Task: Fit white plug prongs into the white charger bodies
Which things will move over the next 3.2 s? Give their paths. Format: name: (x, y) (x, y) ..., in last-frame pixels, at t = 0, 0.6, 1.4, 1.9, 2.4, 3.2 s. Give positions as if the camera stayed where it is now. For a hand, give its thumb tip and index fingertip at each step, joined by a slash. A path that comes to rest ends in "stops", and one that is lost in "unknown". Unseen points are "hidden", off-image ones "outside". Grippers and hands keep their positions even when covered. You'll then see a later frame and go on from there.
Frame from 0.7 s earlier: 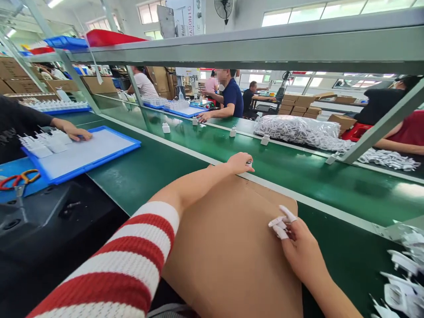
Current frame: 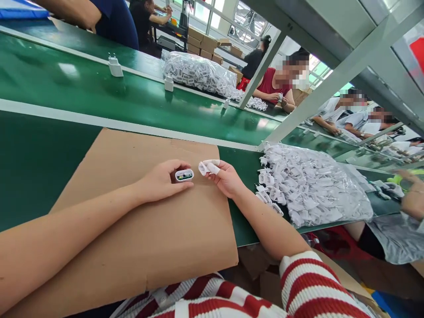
white charger body: (184, 175) (189, 181) (188, 182) (188, 182) (186, 183) (171, 132)
white plug prong cap: (204, 168) (196, 177) (194, 178) (194, 178) (193, 179) (172, 125)
left hand: (193, 182)/(190, 172) (195, 190)/(189, 189) (194, 192)/(185, 191) (194, 191)/(184, 191) (194, 193)/(189, 191) (178, 137)/(173, 132)
right hand: (208, 166)/(205, 163) (194, 180)/(188, 173) (194, 180)/(190, 179) (195, 180)/(188, 179) (196, 184)/(192, 185) (184, 182)/(189, 165)

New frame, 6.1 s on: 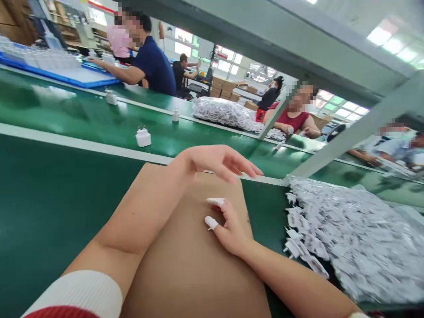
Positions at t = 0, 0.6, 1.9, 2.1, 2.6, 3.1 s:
white charger body: hidden (211, 152) (213, 150) (216, 178) (225, 203) (226, 204)
white plug prong cap: hidden (284, 245) (229, 185) (228, 183) (232, 194) (230, 199)

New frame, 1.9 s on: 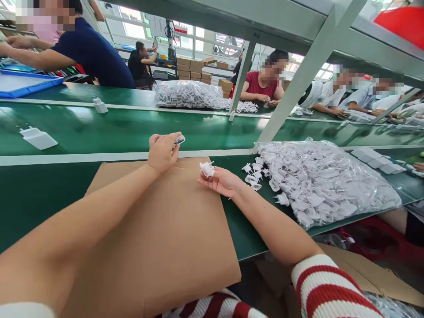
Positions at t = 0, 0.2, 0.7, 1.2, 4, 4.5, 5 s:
white charger body: (179, 140) (186, 166) (187, 187) (180, 190) hidden (145, 134) (145, 134)
white plug prong cap: (207, 169) (205, 168) (198, 178) (189, 185) hidden (141, 131) (141, 131)
left hand: (179, 147)/(180, 136) (187, 170)/(188, 155) (195, 193)/(195, 187) (194, 193)/(193, 191) unknown
right hand: (202, 171)/(204, 166) (201, 168)/(203, 168) (194, 179)/(196, 170) (196, 186)/(190, 185) unknown

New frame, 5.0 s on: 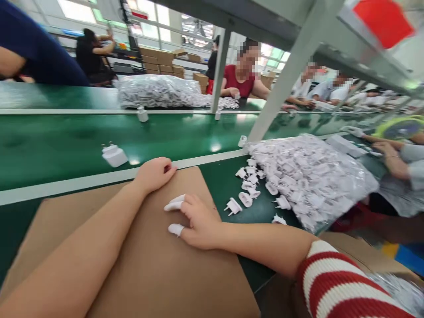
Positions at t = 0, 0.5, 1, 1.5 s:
right hand: (169, 230)/(165, 210) (173, 233)/(165, 219) stops

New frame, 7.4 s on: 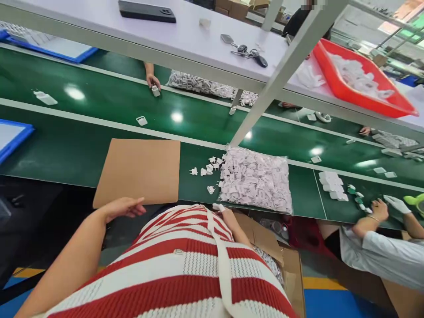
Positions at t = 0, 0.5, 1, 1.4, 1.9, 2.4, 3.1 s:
white charger body: (142, 121) (142, 121) (140, 123) (161, 167) stops
white plug prong cap: (194, 171) (191, 170) (193, 164) (171, 161) (158, 164) (156, 163) (153, 162)
left hand: (146, 199)/(144, 209) (132, 128)/(125, 127) (143, 124)/(136, 123) (157, 167)/(160, 165) stops
right hand: (221, 206)/(213, 208) (197, 180)/(193, 175) (195, 169)/(199, 167) (178, 166)/(178, 163) (165, 167)/(169, 165) (158, 166)/(164, 164) (163, 168)/(157, 168)

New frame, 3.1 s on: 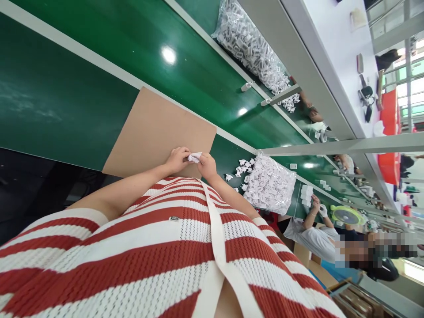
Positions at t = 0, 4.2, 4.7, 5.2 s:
white charger body: (192, 158) (119, 38) stops
white plug prong cap: (196, 156) (115, 27) stops

